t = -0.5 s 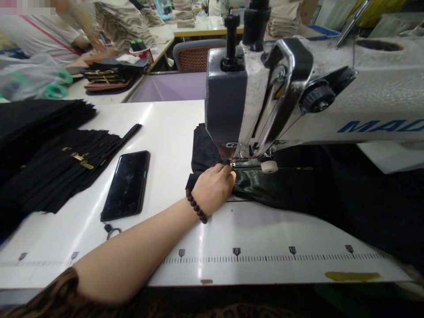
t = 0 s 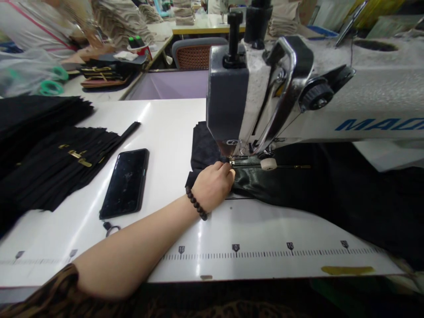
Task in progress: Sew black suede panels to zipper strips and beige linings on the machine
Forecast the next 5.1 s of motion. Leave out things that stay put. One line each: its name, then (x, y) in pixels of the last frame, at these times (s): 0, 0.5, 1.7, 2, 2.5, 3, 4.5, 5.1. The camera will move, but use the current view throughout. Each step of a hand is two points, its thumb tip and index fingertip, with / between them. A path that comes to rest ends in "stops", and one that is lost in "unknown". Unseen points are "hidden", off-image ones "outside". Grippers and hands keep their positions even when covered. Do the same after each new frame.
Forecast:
black suede panel with zipper: (310, 184) (311, 175) (309, 170) (309, 170) (309, 169) (310, 170) (253, 233) (250, 233)
left hand: (230, 176)/(228, 181) (229, 178)/(229, 179) (228, 184)/(233, 173) (227, 185)/(233, 173) (227, 180)/(233, 172) (227, 178)/(231, 175) (237, 196)/(238, 177) (231, 203)/(236, 188)

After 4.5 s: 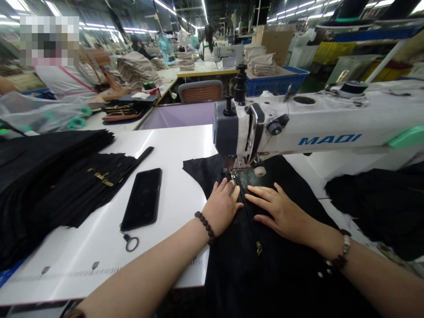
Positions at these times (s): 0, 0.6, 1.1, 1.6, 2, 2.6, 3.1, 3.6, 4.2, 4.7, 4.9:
black suede panel with zipper: (257, 237) (254, 237) (262, 244) (265, 249) (265, 252) (268, 241) (268, 236) (269, 235) (271, 246) (265, 249) (261, 241)
left hand: (240, 205)/(239, 188) (235, 211)/(238, 197) (204, 297)/(238, 293) (225, 303)/(236, 290) (223, 266)/(228, 269) (253, 311)/(257, 294) (258, 296)/(258, 297) (256, 294)/(258, 301) outside/(243, 316) (247, 272)/(250, 245) (246, 275)/(248, 249)
right hand: (256, 215)/(244, 198) (258, 216)/(243, 205) (273, 252)/(253, 257) outside/(260, 285) (286, 308)/(259, 276) (287, 279)/(277, 288) (287, 277)/(272, 278) (301, 295)/(278, 282) outside/(266, 294) outside/(264, 305) (273, 271)/(252, 244)

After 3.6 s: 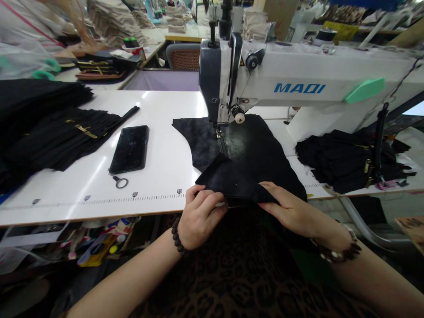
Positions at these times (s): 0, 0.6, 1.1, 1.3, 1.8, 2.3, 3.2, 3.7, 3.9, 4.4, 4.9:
black suede panel with zipper: (240, 168) (240, 174) (237, 182) (235, 179) (233, 181) (234, 179) (230, 176) (230, 175) (230, 172) (228, 164) (227, 158)
left hand: (225, 204)/(226, 211) (218, 213)/(212, 211) (220, 201)/(225, 182) (220, 204)/(223, 185) (226, 216)/(228, 188) (226, 208)/(231, 197) (220, 204)/(228, 197) (223, 207)/(227, 194) (222, 206)/(227, 191) (220, 193)/(224, 179) (219, 180)/(223, 169)
right hand: (256, 202)/(242, 200) (249, 217)/(233, 208) (244, 259)/(230, 214) (240, 194)/(227, 179) (231, 183)/(225, 164) (231, 183)/(224, 162) unknown

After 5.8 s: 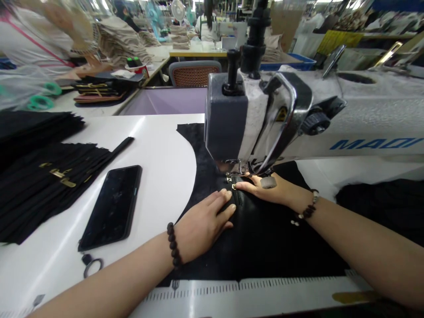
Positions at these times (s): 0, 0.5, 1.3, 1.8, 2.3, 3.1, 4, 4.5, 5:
black suede panel with zipper: (244, 200) (243, 197) (242, 198) (239, 191) (237, 187) (238, 186) (238, 186) (237, 187) (241, 192)
left hand: (232, 222)/(237, 207) (232, 218)/(237, 203) (230, 224)/(236, 209) (230, 214)/(235, 200) (233, 213)/(237, 197) (234, 219)/(235, 194) (234, 208)/(233, 188) (234, 205)/(232, 188) (236, 229)/(235, 201)
right hand: (237, 183)/(235, 181) (244, 183)/(234, 183) (245, 198)/(239, 186) (243, 189)/(240, 184) (239, 191)/(240, 184) (240, 187)/(244, 188) (246, 182)/(240, 185) unknown

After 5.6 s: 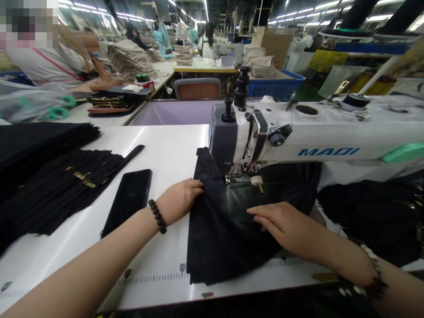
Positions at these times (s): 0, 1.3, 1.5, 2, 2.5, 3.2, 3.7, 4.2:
left hand: (200, 191)/(206, 194) (230, 214)/(229, 192) (231, 213)/(228, 191) (232, 214)/(226, 189) (231, 214)/(227, 187) (231, 211)/(227, 185) stops
right hand: (255, 213)/(245, 211) (239, 200)/(232, 185) (239, 199)/(231, 185) (239, 199)/(232, 185) (239, 200)/(232, 186) (239, 198)/(232, 183) stops

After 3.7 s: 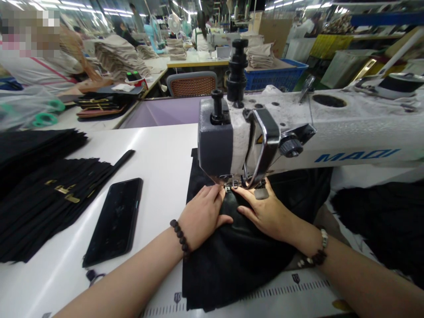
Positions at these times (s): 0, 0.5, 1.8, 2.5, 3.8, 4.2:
black suede panel with zipper: (252, 210) (252, 208) (252, 208) (253, 239) (244, 264) (242, 273)
left hand: (232, 221)/(226, 191) (232, 220)/(225, 191) (232, 218)/(226, 190) (217, 281)/(205, 237) (177, 293)/(182, 284) (176, 306)/(186, 282)
right hand: (240, 206)/(232, 190) (240, 205)/(233, 190) (239, 206)/(235, 189) (263, 267)/(259, 229) (254, 260)/(252, 221) (255, 278)/(251, 237)

